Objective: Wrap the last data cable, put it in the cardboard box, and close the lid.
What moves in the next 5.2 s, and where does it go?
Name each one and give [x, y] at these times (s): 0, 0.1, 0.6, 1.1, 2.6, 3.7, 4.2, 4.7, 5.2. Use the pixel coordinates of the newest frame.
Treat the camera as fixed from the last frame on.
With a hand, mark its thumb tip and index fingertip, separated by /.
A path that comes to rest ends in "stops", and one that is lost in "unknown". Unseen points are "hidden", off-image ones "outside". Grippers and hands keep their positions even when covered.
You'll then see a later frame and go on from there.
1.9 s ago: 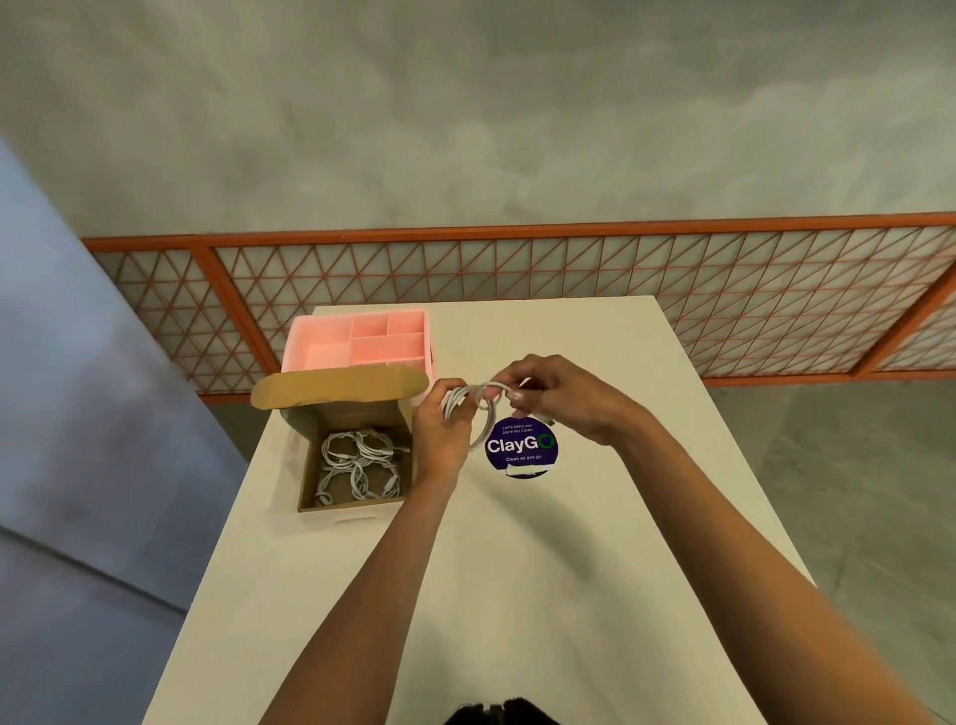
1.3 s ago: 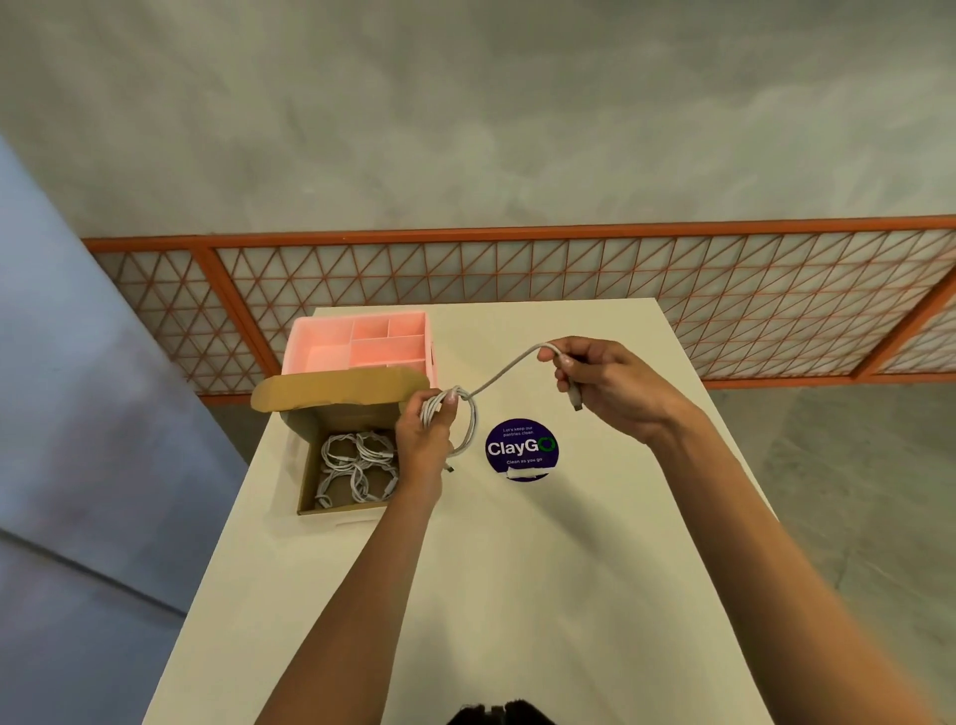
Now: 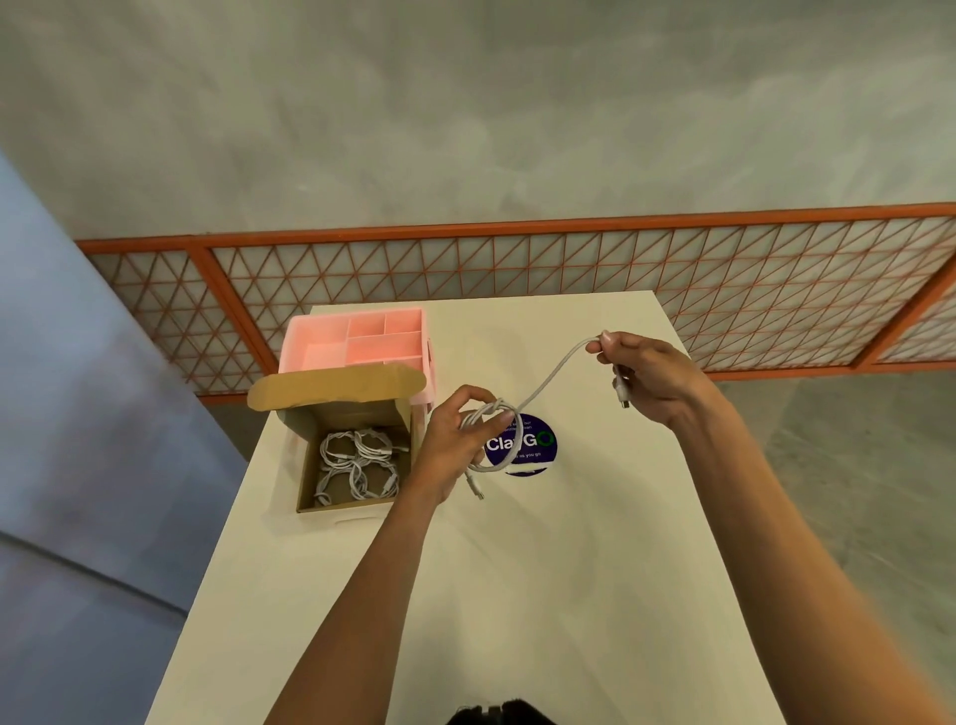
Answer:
white data cable: [493, 431] [492, 427] [503, 421] [491, 416] [474, 407] [507, 415] [514, 409] [509, 408] [505, 408]
left hand: [513, 415]/[501, 404] [510, 412]/[503, 392] [513, 402]/[514, 392] [502, 399]/[499, 388] [476, 378]/[468, 379] [527, 402]/[525, 387] [530, 389]/[532, 380] [521, 384]/[518, 376] [516, 381]/[511, 377]
right hand: [598, 338]/[590, 348] [600, 339]/[589, 347] [562, 387]/[552, 390] [514, 397]/[499, 402] [544, 421]/[530, 427] [582, 330]/[577, 355] [574, 365]/[560, 377] [525, 394]/[518, 390] [518, 421]/[539, 401]

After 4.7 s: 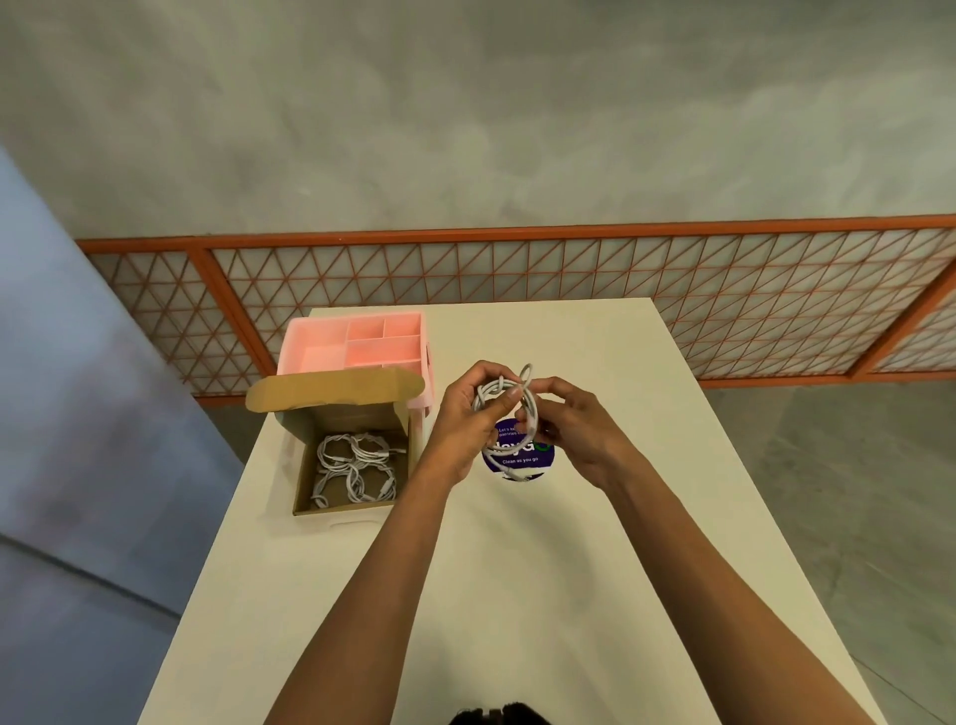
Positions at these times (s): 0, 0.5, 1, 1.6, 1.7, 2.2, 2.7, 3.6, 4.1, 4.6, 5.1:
white data cable: [506, 413] [503, 413] [486, 420] [498, 431] [499, 433] [496, 416] [499, 413] [512, 418] [510, 424] [508, 415] [523, 398]
left hand: [519, 389]/[516, 381] [514, 386]/[509, 382] [498, 395]/[492, 391] [510, 412]/[513, 392] [519, 425]/[522, 401] [518, 405]/[512, 390] [517, 397]/[515, 376] [533, 403]/[533, 384] [524, 397]/[538, 390] [520, 382]/[506, 349] [510, 390]/[525, 408]
right hand: [523, 399]/[516, 395] [515, 426]/[537, 406] [531, 440]/[514, 442] [569, 417]/[548, 419] [569, 417]/[550, 420] [558, 395]/[551, 413] [552, 386]/[538, 397] [543, 400]/[537, 402] [537, 421]/[538, 422] [526, 412]/[531, 418] [546, 401]/[542, 410]

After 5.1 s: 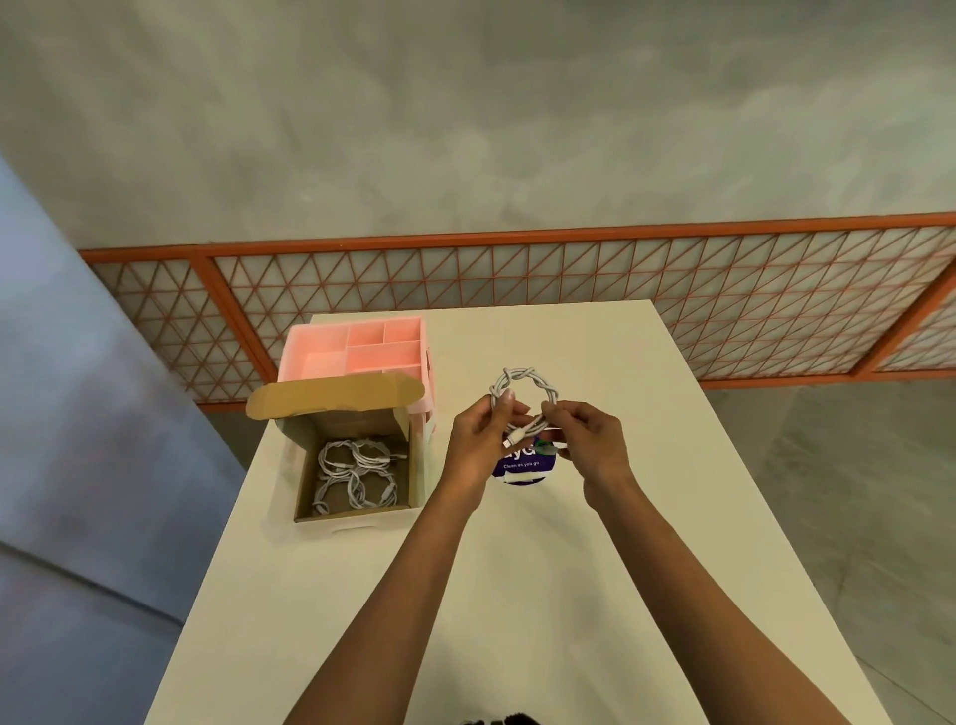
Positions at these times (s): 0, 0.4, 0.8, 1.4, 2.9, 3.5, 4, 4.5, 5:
white data cable: [523, 402] [518, 406] [522, 408] [529, 409] [507, 422] [443, 462] [364, 469] stops
left hand: [509, 394]/[525, 412] [501, 394]/[514, 415] [503, 396]/[518, 412] [514, 400]/[526, 416] [496, 408]/[508, 431] [423, 463]/[432, 455] [353, 463]/[348, 465] [346, 455]/[341, 464] [280, 410]/[228, 384]
right hand: [546, 404]/[542, 414] [533, 416]/[532, 424] [536, 421]/[533, 430] [545, 416]/[531, 395] [531, 420]/[515, 431] [469, 463]/[471, 459] [404, 465]/[396, 461] [406, 456]/[408, 452] [396, 404]/[411, 345]

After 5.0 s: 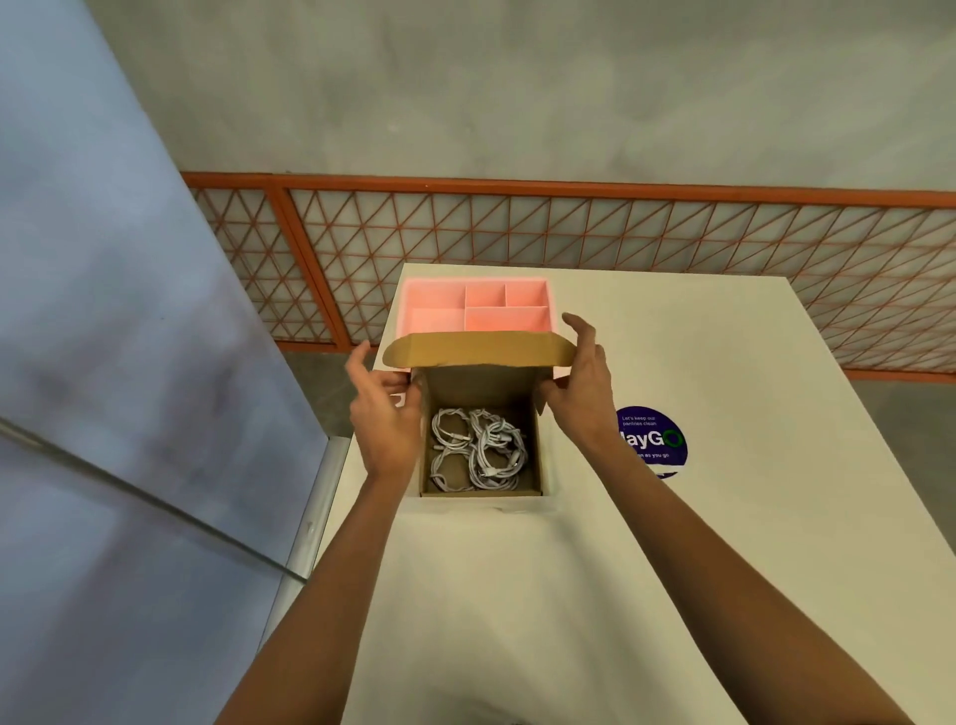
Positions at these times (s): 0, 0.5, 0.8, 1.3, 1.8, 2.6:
brown cardboard box with lid: [480, 414] [480, 431] [480, 446] stops
left hand: [421, 378]/[365, 344] [412, 416]/[398, 374] [454, 482]/[431, 445] [427, 480]/[421, 460] [445, 470]/[436, 469] [442, 482]/[411, 463]
right hand: [543, 383]/[568, 316] [553, 419]/[549, 377] [518, 489]/[528, 411] [531, 485]/[525, 438] [518, 471]/[525, 450] [520, 475]/[531, 444]

